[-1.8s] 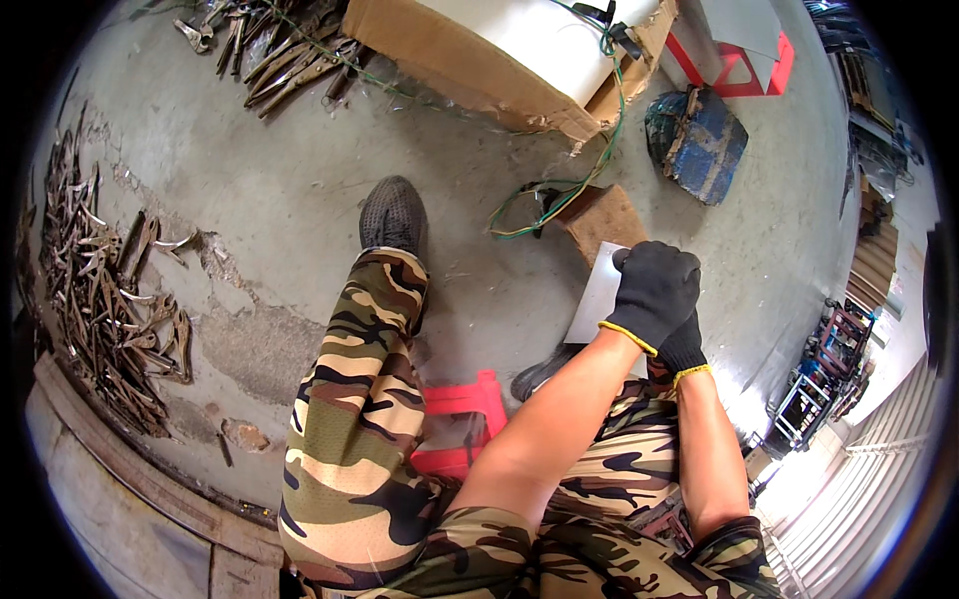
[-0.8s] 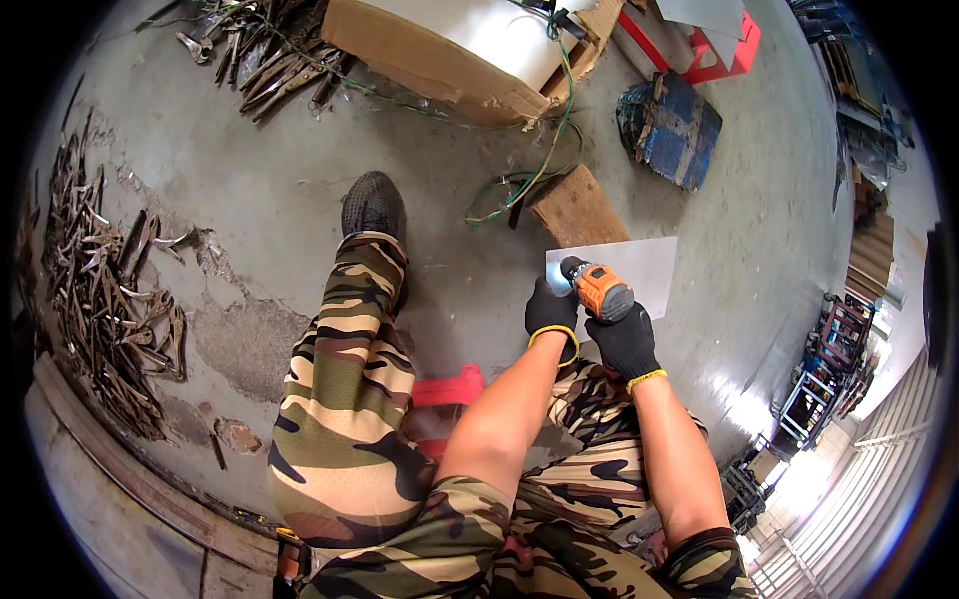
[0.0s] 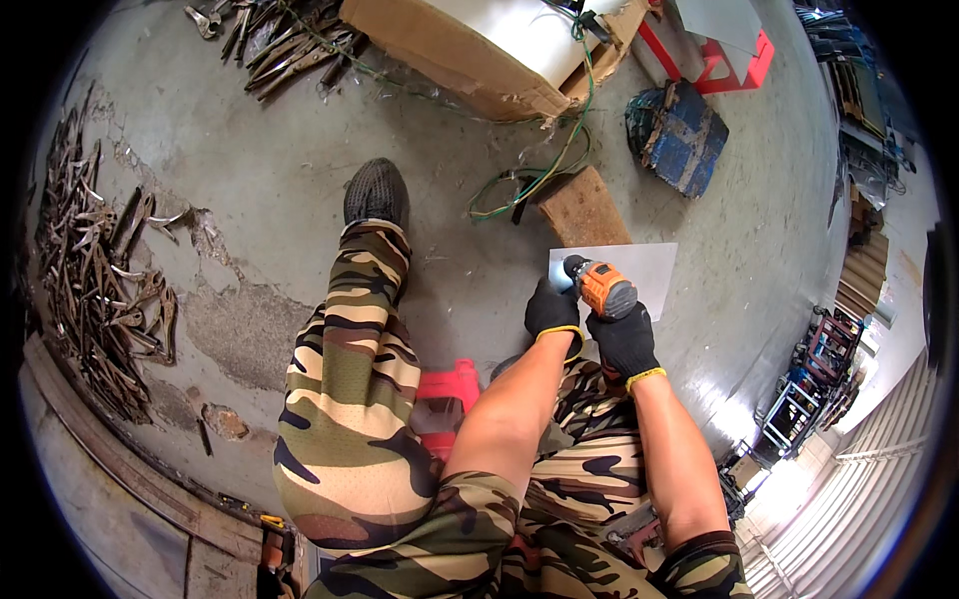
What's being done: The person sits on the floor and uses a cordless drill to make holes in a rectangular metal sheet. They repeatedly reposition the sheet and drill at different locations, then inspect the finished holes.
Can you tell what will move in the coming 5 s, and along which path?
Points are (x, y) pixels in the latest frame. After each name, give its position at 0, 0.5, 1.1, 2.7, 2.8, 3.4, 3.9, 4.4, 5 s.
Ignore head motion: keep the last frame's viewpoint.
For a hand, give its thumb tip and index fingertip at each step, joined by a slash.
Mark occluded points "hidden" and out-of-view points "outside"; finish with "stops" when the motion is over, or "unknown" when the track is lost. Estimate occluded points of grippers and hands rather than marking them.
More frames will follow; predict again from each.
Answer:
rectangular metal sheet with drilled holes: (619, 282) (619, 282) (615, 280) (618, 281) (617, 280) (616, 280) (595, 282) (598, 275) outside
orange cordless drill: (604, 289) (605, 290) (593, 289) (603, 288) (603, 287) (617, 295) (718, 356) (753, 387) (622, 260)
left hand: (572, 287)/(556, 287) (575, 289)/(556, 286) (567, 285)/(556, 287) (573, 289)/(554, 287) (573, 289)/(554, 286) (570, 287)/(550, 286) (551, 280)/(536, 268) (526, 257)/(521, 239) (122, 154)/(159, 120)
right hand: (595, 312)/(601, 309) (596, 314)/(601, 317) (586, 314)/(594, 309) (585, 314)/(594, 311) (585, 314)/(593, 310) (597, 326)/(603, 316) (694, 368)/(703, 343) (736, 388)/(745, 364) (629, 286)/(643, 268)

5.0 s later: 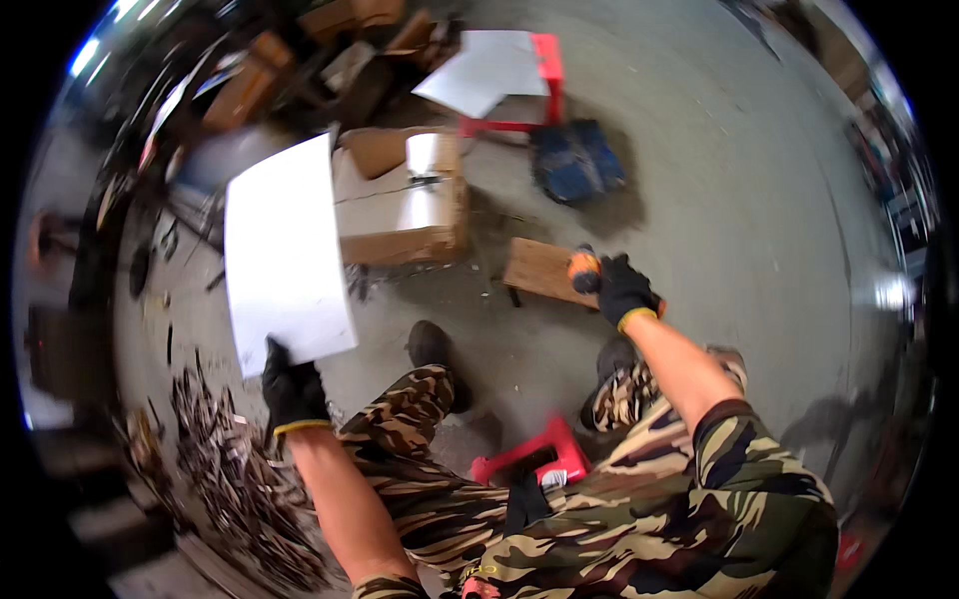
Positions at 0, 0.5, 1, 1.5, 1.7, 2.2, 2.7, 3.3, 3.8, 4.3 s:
rectangular metal sheet with drilled holes: (285, 252) (356, 219) (422, 263) (571, 247) (656, 243) (712, 238) (690, 232) (608, 210) (494, 334) (408, 359)
orange cordless drill: (586, 273) (581, 290) (584, 294) stops
left hand: (270, 336)/(281, 324) (306, 297)/(311, 276) (322, 331)/(337, 326) (409, 338)/(389, 327) (549, 372)/(529, 338) (591, 342)/(569, 293) (515, 326)/(514, 287) (541, 337)/(536, 312) (328, 436)/(382, 371) (416, 397)/(416, 378)
right hand: (604, 284)/(607, 265) (584, 304)/(583, 274) (458, 295)/(452, 271) (614, 243)/(606, 229) (692, 228)/(686, 219) (751, 230)/(739, 231) (729, 231)/(725, 227) (678, 266)/(665, 239) (607, 369)/(594, 345) (567, 408)/(582, 356)

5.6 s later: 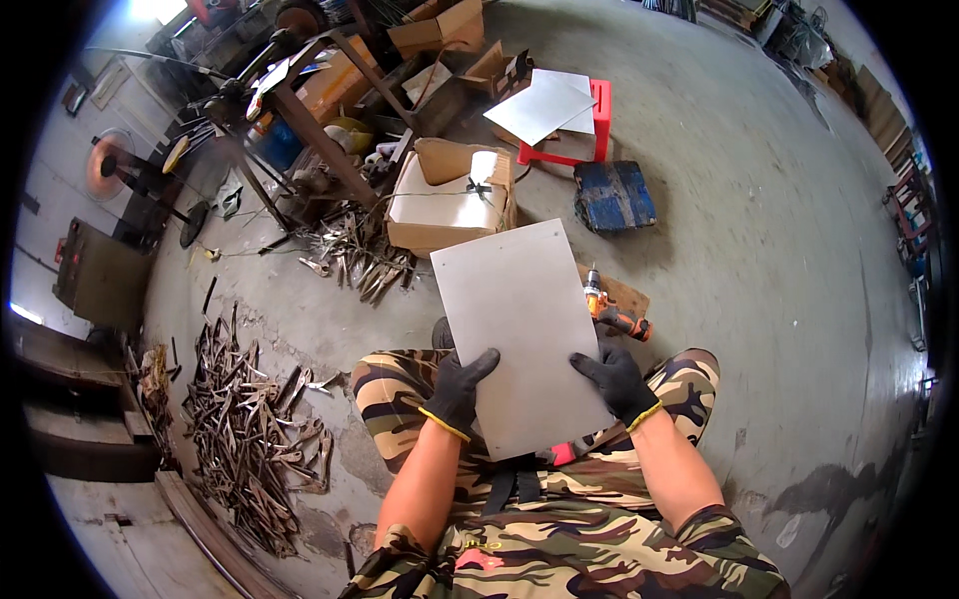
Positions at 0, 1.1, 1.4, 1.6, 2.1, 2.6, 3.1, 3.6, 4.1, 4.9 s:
rectangular metal sheet with drilled holes: (523, 335) (524, 333) (527, 332) (526, 333) (526, 335) (482, 288) (503, 281) (498, 286) (499, 300) (494, 301)
left hand: (494, 352)/(495, 342) (496, 350)/(499, 344) (496, 347)/(498, 340) (493, 347)/(496, 339) (477, 332)/(484, 329) (431, 306)/(448, 302) (468, 311)/(476, 297) (462, 316)/(468, 303) (456, 316)/(462, 309) (449, 310)/(457, 303)
right hand: (575, 356)/(569, 352) (573, 357)/(568, 352) (573, 356)/(568, 353) (572, 356)/(566, 354) (568, 353)/(562, 353) (570, 382)/(547, 350) (558, 361)/(551, 339) (551, 364)/(544, 343) (544, 367)/(541, 344) (540, 401)/(534, 390)

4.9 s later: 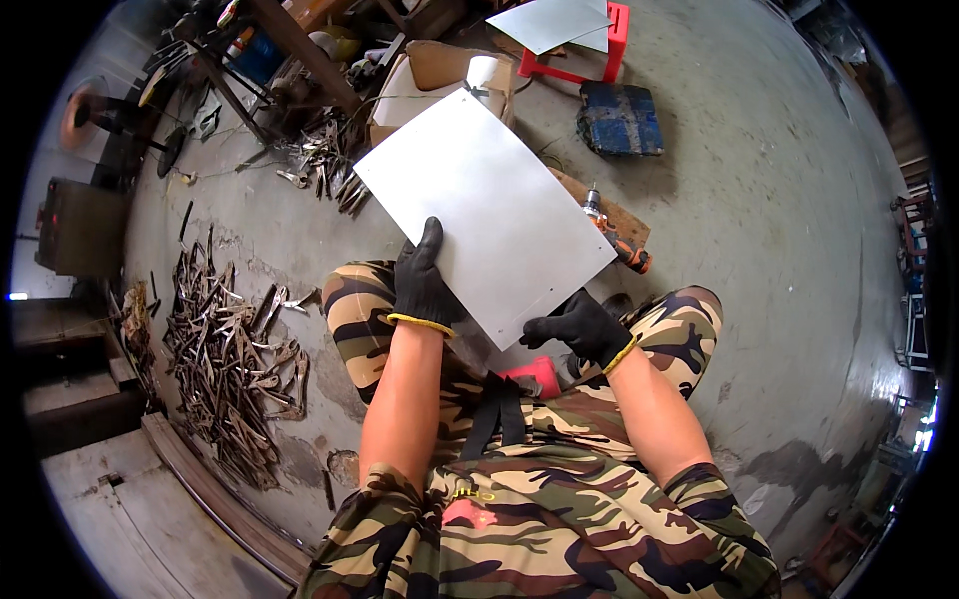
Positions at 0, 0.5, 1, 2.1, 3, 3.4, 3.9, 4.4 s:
rectangular metal sheet with drilled holes: (484, 211) (489, 213) (488, 210) (566, 215) (558, 232) (558, 232) (563, 226) (556, 217)
left hand: (432, 219)/(442, 212) (435, 215)/(451, 219) (437, 215)/(449, 217) (507, 183)/(511, 180) (482, 161)/(481, 155) (469, 159)/(471, 155) (528, 196)/(528, 187) (521, 197)/(526, 194)
right hand: (530, 329)/(523, 315) (527, 323)/(516, 315) (526, 320)/(521, 317) (607, 256)/(600, 246) (601, 262)/(595, 245) (597, 266)/(592, 247) (603, 256)/(601, 237) (596, 246)/(591, 234)

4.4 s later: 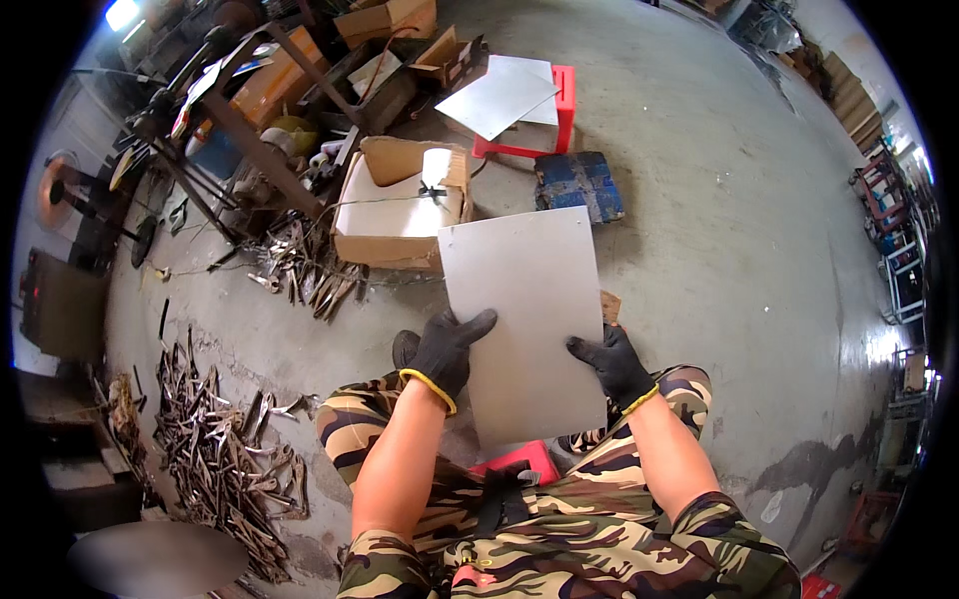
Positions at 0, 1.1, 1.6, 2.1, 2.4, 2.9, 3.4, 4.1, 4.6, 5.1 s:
rectangular metal sheet with drilled holes: (527, 323) (481, 237) (337, 224) (363, 224) (403, 220) (412, 217) (415, 206) (419, 205) (427, 196) (409, 191)
orange cordless drill: (594, 349) (594, 349) (562, 311) (597, 335) (599, 382) (594, 395) stops
left hand: (491, 312)/(496, 304) (466, 317)/(472, 281) (362, 264)/(371, 254) (392, 259)/(409, 257) (440, 269)/(443, 254) (456, 280)/(452, 259) (467, 280)/(464, 261) (478, 296)/(473, 267) (487, 290)/(486, 272) (482, 280)/(474, 270)
right hand: (569, 344)/(563, 332) (600, 266)/(616, 230) (582, 331)/(587, 305) (575, 378)/(574, 354) (572, 411)/(581, 391) (570, 417)/(581, 393) (570, 413)/(581, 393) (571, 417)/(582, 395) (574, 419)/(588, 398) (572, 415)/(581, 392)

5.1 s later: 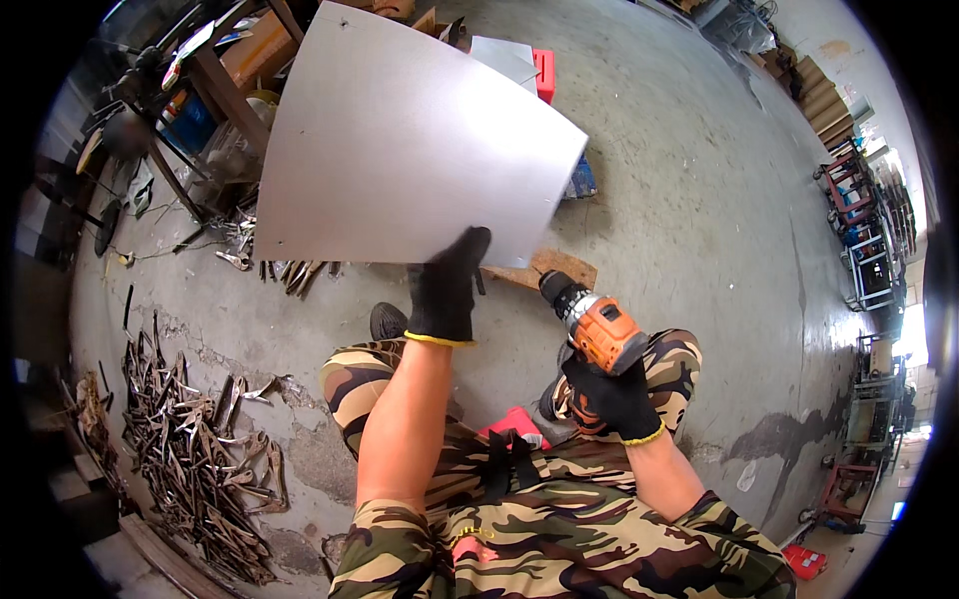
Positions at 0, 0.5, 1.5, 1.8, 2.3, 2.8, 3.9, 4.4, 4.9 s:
rectangular metal sheet with drilled holes: (415, 147) (437, 184) (474, 192) (460, 183) (464, 184) (466, 185) (468, 180) (528, 292) (522, 311)
orange cordless drill: (601, 334) (677, 342) (675, 339) (678, 343) (682, 339) (683, 342) (686, 341) (674, 339) (692, 332)
left hand: (485, 234)/(475, 225) (445, 231)/(446, 218) (480, 257)/(480, 246) (482, 238)/(479, 230) (492, 242)/(486, 223) (489, 237)/(490, 230) (491, 259)/(491, 243) (495, 306)/(495, 301) (484, 331)/(484, 322)
right hand: (570, 369)/(576, 346) (633, 371)/(634, 341) (629, 368)/(639, 339) (634, 367)/(640, 339) (638, 367)/(645, 336) (638, 368)/(645, 336) (640, 365)/(645, 337) (630, 368)/(639, 343) (651, 347)/(658, 324)

